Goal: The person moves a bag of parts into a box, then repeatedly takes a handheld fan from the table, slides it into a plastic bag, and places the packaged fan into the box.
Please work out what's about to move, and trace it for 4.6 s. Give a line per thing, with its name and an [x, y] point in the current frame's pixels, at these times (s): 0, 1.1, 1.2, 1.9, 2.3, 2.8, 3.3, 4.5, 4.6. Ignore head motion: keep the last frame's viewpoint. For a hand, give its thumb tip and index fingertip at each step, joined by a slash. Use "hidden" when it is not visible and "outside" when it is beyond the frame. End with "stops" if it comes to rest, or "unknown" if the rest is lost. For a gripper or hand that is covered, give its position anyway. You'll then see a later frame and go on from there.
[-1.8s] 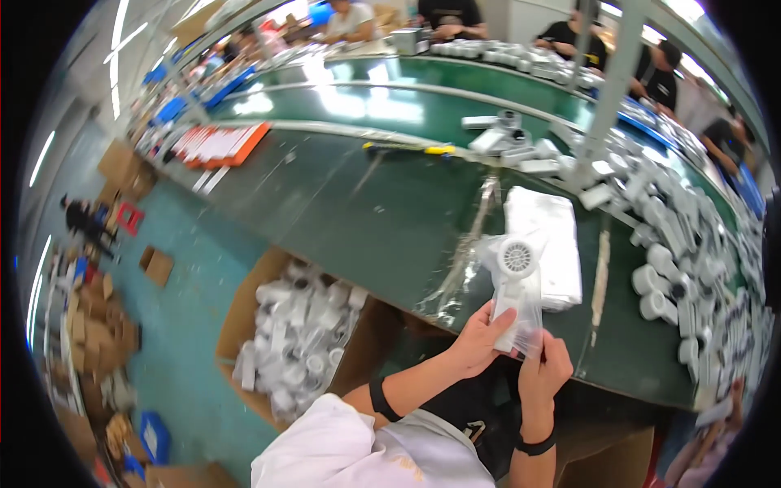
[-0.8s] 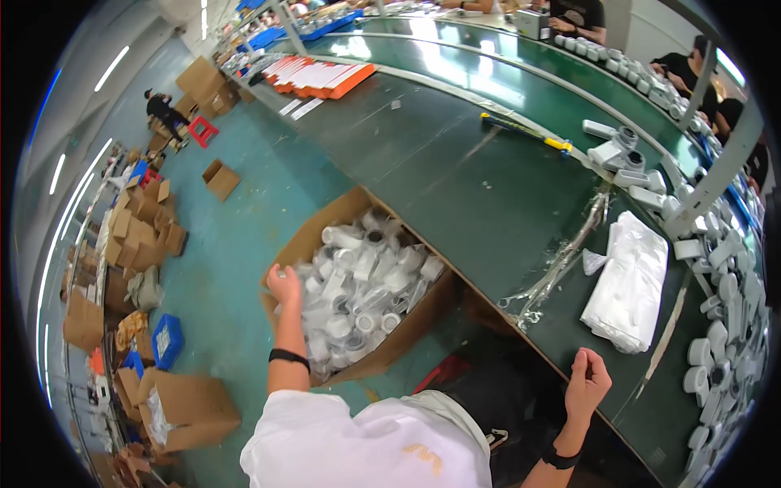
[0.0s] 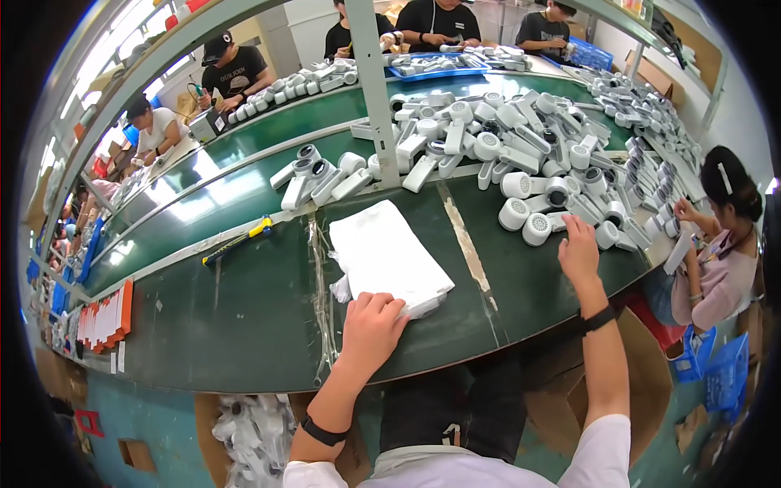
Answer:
white handheld fan: [547, 226] [488, 306] [487, 306] [461, 338] [450, 346] [438, 333] [456, 302] [235, 313] [235, 313]
clear plastic bag: hidden [388, 267] [388, 266] [393, 271] [412, 289] [422, 309] [452, 304] [234, 315] [234, 315]
left hand: [406, 318]/[403, 305] [391, 282]/[391, 276] [389, 280]/[390, 273] [406, 280]/[402, 277] [417, 302]/[418, 299] [438, 330]/[436, 323] [422, 341]/[417, 321] [236, 318]/[205, 306] [235, 308]/[203, 295]
right hand: [566, 239]/[564, 217] [482, 311]/[480, 299] [479, 312]/[476, 299] [455, 350]/[460, 311] [453, 357]/[468, 297] [435, 336]/[439, 314] [454, 300]/[448, 294] [438, 334]/[439, 329] [439, 334]/[439, 330]

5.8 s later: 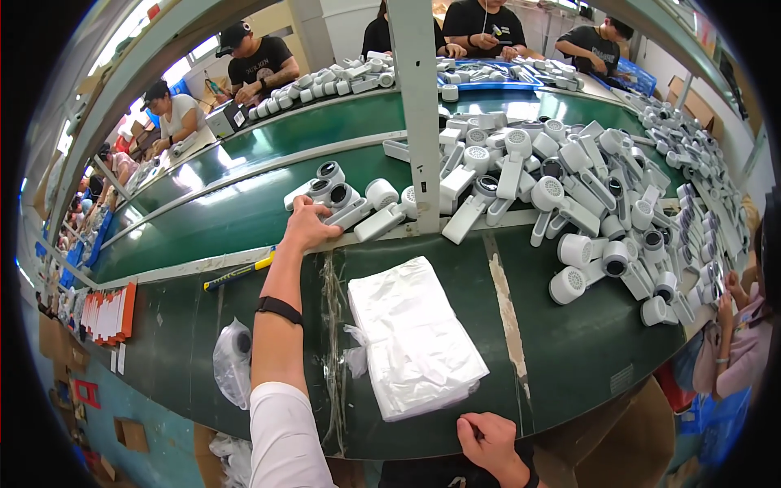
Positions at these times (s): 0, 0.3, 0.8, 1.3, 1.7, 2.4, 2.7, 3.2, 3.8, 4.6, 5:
bunch of white handheld fans: [343, 205] [345, 204] [344, 203] [340, 200] [325, 200] [498, 256] [504, 261] [508, 271] stops
white handheld fan: [317, 182] [317, 182] [317, 182] [317, 182] [317, 182] [317, 182] [317, 182] [317, 182] [316, 184] [534, 411] [541, 410]
left hand: [338, 231]/[328, 214] [341, 232]/[332, 218] [341, 233]/[327, 217] [338, 233]/[326, 218] [327, 233]/[312, 223] [484, 293]/[473, 277] [502, 299]/[490, 275] [313, 198]/[296, 182] [305, 209]/[295, 195] [472, 439]/[469, 409] [421, 366]/[419, 360]
right hand: [461, 420]/[464, 419] [461, 419]/[464, 419] [461, 418]/[463, 420] [460, 416]/[463, 418] [459, 414]/[461, 415] [455, 411]/[458, 410] [455, 415]/[458, 414] [459, 426]/[461, 423] [458, 425]/[462, 421] [508, 426]/[515, 402] [525, 426]/[528, 407]

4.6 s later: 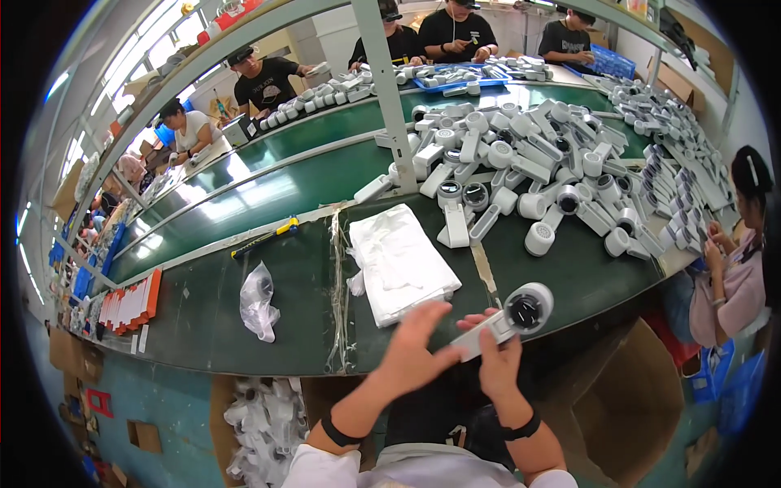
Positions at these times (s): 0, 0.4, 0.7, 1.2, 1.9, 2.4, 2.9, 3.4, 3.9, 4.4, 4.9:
white handheld fan: [508, 321] [517, 325] [512, 326] [491, 329] [465, 348] [457, 333] [470, 307] [408, 303] [220, 318] [242, 315] [244, 320]
clear plastic bag: hidden [404, 262] [403, 266] [403, 268] [424, 289] [430, 305] [469, 302] [421, 302] [220, 318] [242, 315] [243, 321]
left hand: [451, 340]/[443, 306] [408, 290]/[406, 287] [401, 276]/[402, 271] [406, 275]/[403, 264] [429, 309]/[429, 307] [438, 331]/[440, 325] [451, 362]/[450, 348] [415, 333]/[419, 313] [233, 350]/[213, 343] [261, 323]/[236, 310] [413, 304]/[408, 294]
right hand: [483, 329]/[487, 310] [501, 334]/[502, 320] [493, 336]/[495, 322] [476, 346]/[478, 338] [469, 363]/[484, 311] [453, 340]/[462, 313] [473, 308]/[479, 295] [465, 321]/[465, 311] [447, 336]/[447, 330] [518, 284]/[521, 280] [566, 240]/[551, 218]

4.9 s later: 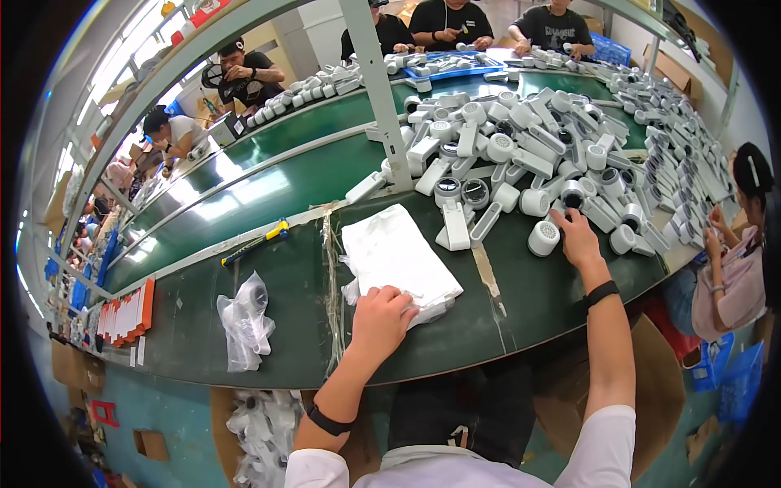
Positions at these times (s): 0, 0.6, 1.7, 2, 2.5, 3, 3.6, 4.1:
white handheld fan: [549, 229] [527, 251] [440, 335] [474, 337] [466, 296] [491, 289] [425, 332] [263, 326]
clear plastic bag: [400, 261] [402, 269] [408, 302] [429, 303] [444, 279] [479, 298] [436, 332] [269, 323]
left hand: [413, 310]/[407, 301] [400, 289]/[399, 283] [406, 315]/[409, 307] [443, 336]/[444, 329] [447, 334]/[444, 332] [469, 370]/[464, 352] [426, 360]/[429, 337] [279, 356]/[274, 342]
right hand: [569, 237]/[553, 214] [539, 269]/[539, 250] [446, 354]/[439, 319] [466, 344]/[467, 307] [469, 311]/[461, 308] [489, 320]/[500, 294] [463, 331]/[460, 323] [452, 357]/[450, 351]

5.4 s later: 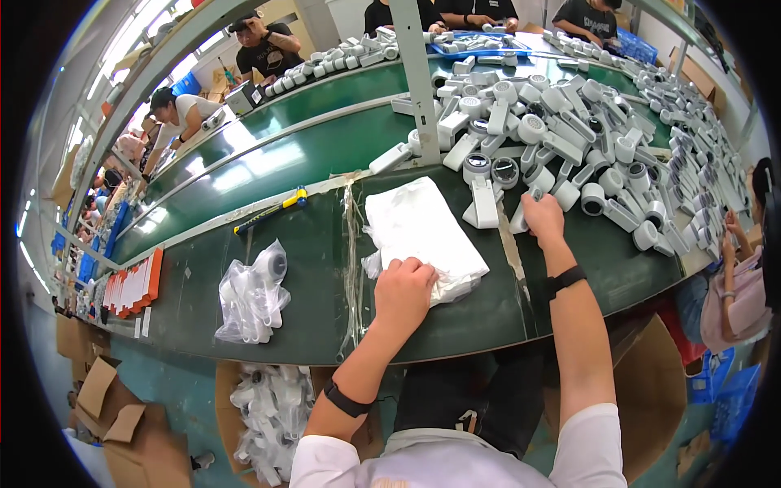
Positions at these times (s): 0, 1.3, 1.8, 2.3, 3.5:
white handheld fan: [547, 206] [456, 350] [467, 331] [466, 330] [494, 342]
clear plastic bag: [425, 242] [437, 283] [442, 291] [453, 335] [490, 311]
left hand: [434, 277]/[430, 271] [431, 283]/[433, 279] [429, 280]/[428, 276] [433, 285]/[435, 282] [460, 297]/[469, 295]
right hand: [523, 197]/[535, 204] [471, 353]/[468, 302] [479, 341]/[475, 300] [476, 341]/[467, 307] [499, 355]/[500, 307]

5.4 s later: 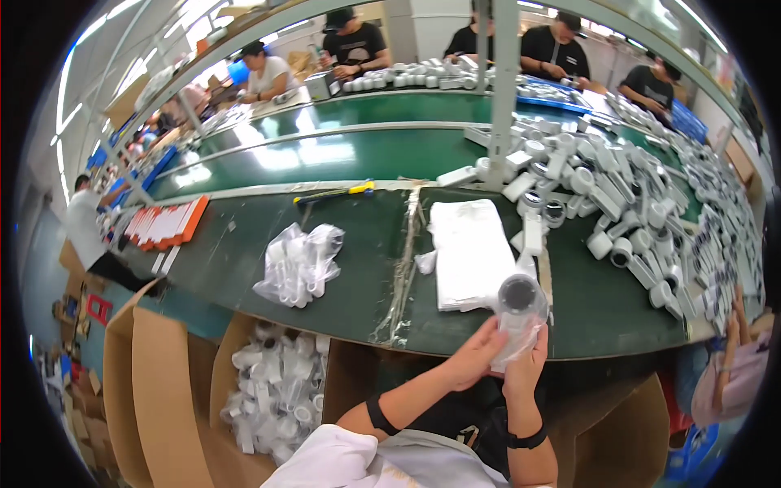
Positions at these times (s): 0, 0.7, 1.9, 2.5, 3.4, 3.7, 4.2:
white handheld fan: [517, 317] [347, 258] stops
clear plastic bag: [519, 321] [349, 255] [340, 253] stops
white handheld fan: [532, 222] [532, 222] [530, 219] [569, 261] [498, 343] [498, 331] [503, 326]
clear plastic bag: hidden hidden hidden [471, 255] [488, 286] [483, 285] [487, 298]
left hand: [502, 328]/[505, 314] [348, 286]/[333, 277] [381, 279]/[379, 264] [468, 275]/[466, 270] [482, 293]/[482, 294] [476, 298]/[478, 295] [488, 323]/[490, 317]
right hand: [523, 324]/[521, 314] [488, 327]/[488, 325] [522, 241]/[547, 226] [562, 295]/[547, 270] [503, 366]/[521, 314] [499, 351]/[499, 319] [498, 345]/[507, 318]

